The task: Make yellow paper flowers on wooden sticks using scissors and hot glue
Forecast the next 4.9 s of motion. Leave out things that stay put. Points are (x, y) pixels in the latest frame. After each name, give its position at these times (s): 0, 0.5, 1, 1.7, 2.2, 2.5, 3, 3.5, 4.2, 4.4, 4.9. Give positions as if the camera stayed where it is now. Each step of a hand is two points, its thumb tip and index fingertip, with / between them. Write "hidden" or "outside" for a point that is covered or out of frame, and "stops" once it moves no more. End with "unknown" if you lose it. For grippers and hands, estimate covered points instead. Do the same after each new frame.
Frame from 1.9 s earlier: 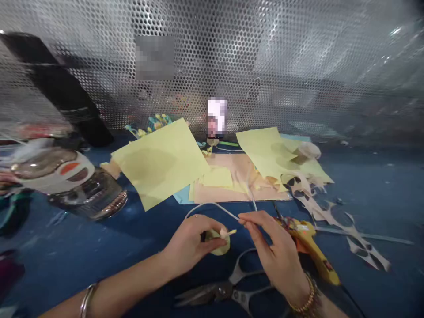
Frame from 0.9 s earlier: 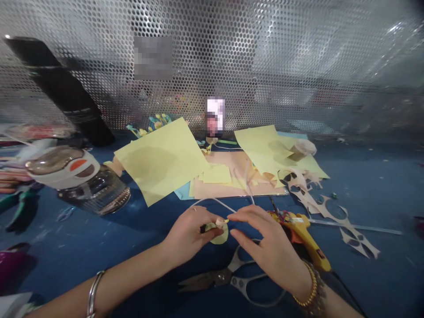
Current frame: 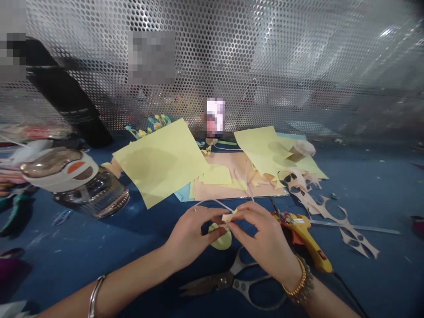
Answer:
small yellow paper star: hidden hidden hidden hidden hidden hidden hidden hidden (250, 180) (237, 177) (216, 180)
left hand: (223, 229)/(229, 213) (222, 226)/(225, 202) (220, 226)/(228, 207) (202, 219)/(222, 201) (204, 182)/(212, 179) (218, 183)/(218, 175) (216, 181)/(216, 179) (211, 206)/(217, 201) (225, 177)/(229, 176) (235, 176)/(237, 165) (218, 181)/(217, 178)
right hand: (231, 223)/(227, 223) (237, 216)/(236, 218) (233, 219)/(231, 219) (230, 223)/(229, 224) (226, 223)/(227, 223) (239, 220)/(239, 218) (252, 214)/(249, 211) (267, 199)/(261, 198) (255, 185)/(251, 187) (241, 178)/(237, 177) (294, 212)/(298, 219)

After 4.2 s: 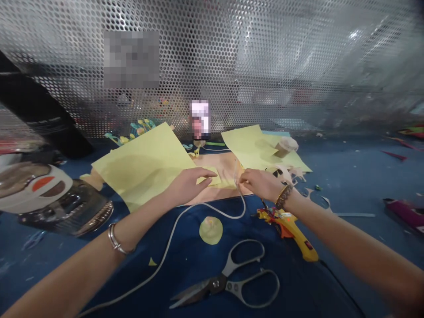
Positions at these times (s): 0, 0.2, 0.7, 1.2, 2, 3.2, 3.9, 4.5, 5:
small yellow paper star: (239, 180) (224, 178) (203, 183) (196, 180) (205, 176) (208, 180) (211, 182) stops
yellow hot glue gun: (288, 223) (288, 223) (288, 223) (275, 211) (250, 188) (253, 194) stops
left hand: (212, 179)/(218, 178) (222, 177)/(225, 166) (205, 184)/(205, 181) (193, 181)/(198, 177) (203, 175)/(203, 173) (205, 182)/(208, 176) (208, 183)/(211, 178) stops
right hand: (244, 184)/(240, 187) (229, 179)/(225, 178) (280, 208)/(285, 214) unknown

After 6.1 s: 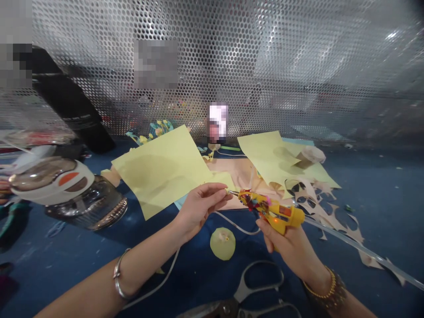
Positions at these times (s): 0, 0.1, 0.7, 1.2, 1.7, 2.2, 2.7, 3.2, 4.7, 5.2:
paper spiral on a stick with round yellow base: (223, 242) (223, 242) (223, 242) (223, 242) (223, 242) (223, 242) (223, 242) (223, 242) (229, 227) (231, 182)
small yellow paper star: (227, 191) (227, 191) (228, 192) (227, 177) (226, 170) (219, 181) (222, 195) (237, 200) (252, 192) (237, 161)
yellow hot glue gun: (277, 213) (277, 213) (277, 214) (309, 213) (320, 204) (300, 228) (303, 240) (306, 244) stops
left hand: (228, 191)/(226, 188) (227, 192)/(226, 189) (228, 192)/(226, 189) (224, 180)/(222, 174) (221, 170)/(222, 164) (217, 181)/(218, 178) (220, 195)/(221, 194) (236, 201)/(235, 199) (232, 215)/(231, 214) (230, 168)/(229, 167)
right hand: (257, 220)/(270, 246) (257, 220)/(270, 246) (258, 220)/(272, 245) (281, 214)/(272, 217) (301, 208)/(281, 211) (287, 231)/(296, 252) (295, 235)/(318, 258) (240, 209)/(244, 200) (253, 198)/(255, 192) (239, 165)/(241, 160)

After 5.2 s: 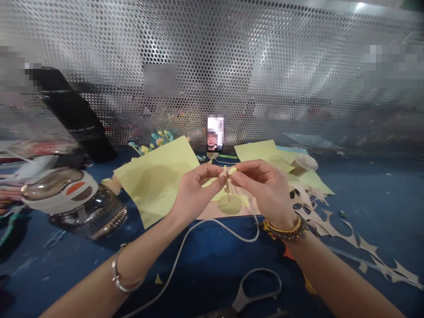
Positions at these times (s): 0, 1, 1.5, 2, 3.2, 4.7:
paper spiral on a stick with round yellow base: (229, 190) (224, 189) (224, 189) (223, 189) (221, 183) (224, 152)
small yellow paper star: (233, 170) (235, 168) (235, 169) (236, 169) (221, 154) (231, 122)
left hand: (226, 176)/(225, 175) (225, 178)/(229, 170) (225, 178)/(231, 170) (226, 179)/(233, 171) (219, 165)/(213, 151) (211, 171)/(217, 170)
right hand: (235, 174)/(237, 169) (240, 174)/(239, 169) (240, 175)/(237, 171) (239, 175)/(236, 172) (224, 182)/(226, 178) (217, 163)/(217, 163)

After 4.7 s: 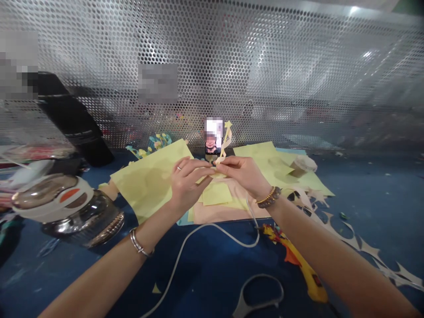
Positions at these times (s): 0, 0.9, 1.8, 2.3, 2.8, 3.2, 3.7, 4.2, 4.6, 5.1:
paper spiral on a stick with round yellow base: (222, 155) (216, 162) (218, 162) (218, 162) (219, 162) (219, 162) (220, 161) (216, 164) (214, 167) (219, 168)
small yellow paper star: (229, 125) (217, 134) (217, 136) (217, 136) (221, 136) (221, 135) (223, 134) (221, 130) (214, 138) (224, 138)
left hand: (210, 175)/(215, 174) (216, 161)/(216, 160) (217, 157)/(216, 152) (215, 155)/(214, 152) (212, 168)/(212, 165) (208, 171)/(209, 169) (204, 172)/(207, 170) (217, 174)/(210, 168) (216, 175)/(212, 173) (214, 175)/(215, 171)
right hand: (216, 167)/(215, 167) (215, 170)/(214, 168) (218, 172)/(219, 172) (217, 172)/(218, 173) (218, 171)/(218, 169) (217, 171)/(218, 170) (219, 170)/(220, 170) (216, 174)/(219, 174) (215, 181)/(219, 180) (221, 182)/(222, 182)

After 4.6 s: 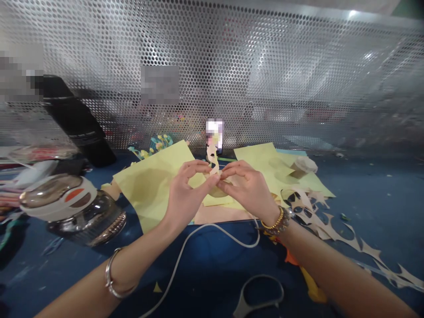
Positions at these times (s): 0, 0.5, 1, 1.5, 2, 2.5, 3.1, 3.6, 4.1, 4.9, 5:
paper spiral on a stick with round yellow base: (215, 168) (220, 168) (221, 175) (220, 179) (228, 170) (225, 173) (228, 170) (222, 172) (217, 173) (231, 184) (236, 187)
small yellow paper star: (215, 139) (225, 139) (225, 143) (220, 148) (238, 136) (233, 138) (236, 136) (232, 135) (220, 144) (241, 151) (248, 154)
left hand: (217, 175)/(213, 173) (215, 176)/(216, 171) (220, 177)/(219, 172) (219, 168)/(218, 163) (208, 186)/(212, 171) (214, 187)/(212, 168) (214, 197)/(214, 177) (212, 186)/(212, 180) (220, 181)/(216, 179) (214, 199)/(217, 189) (212, 207)/(215, 198)
right hand: (216, 182)/(220, 181) (222, 182)/(223, 182) (220, 189)/(219, 189) (225, 189)/(222, 189) (226, 183)/(225, 183) (223, 185)/(223, 187) (226, 183)/(225, 184) (224, 182)/(226, 182) (219, 187)/(221, 187) (230, 199)/(233, 200) (235, 201)/(237, 202)

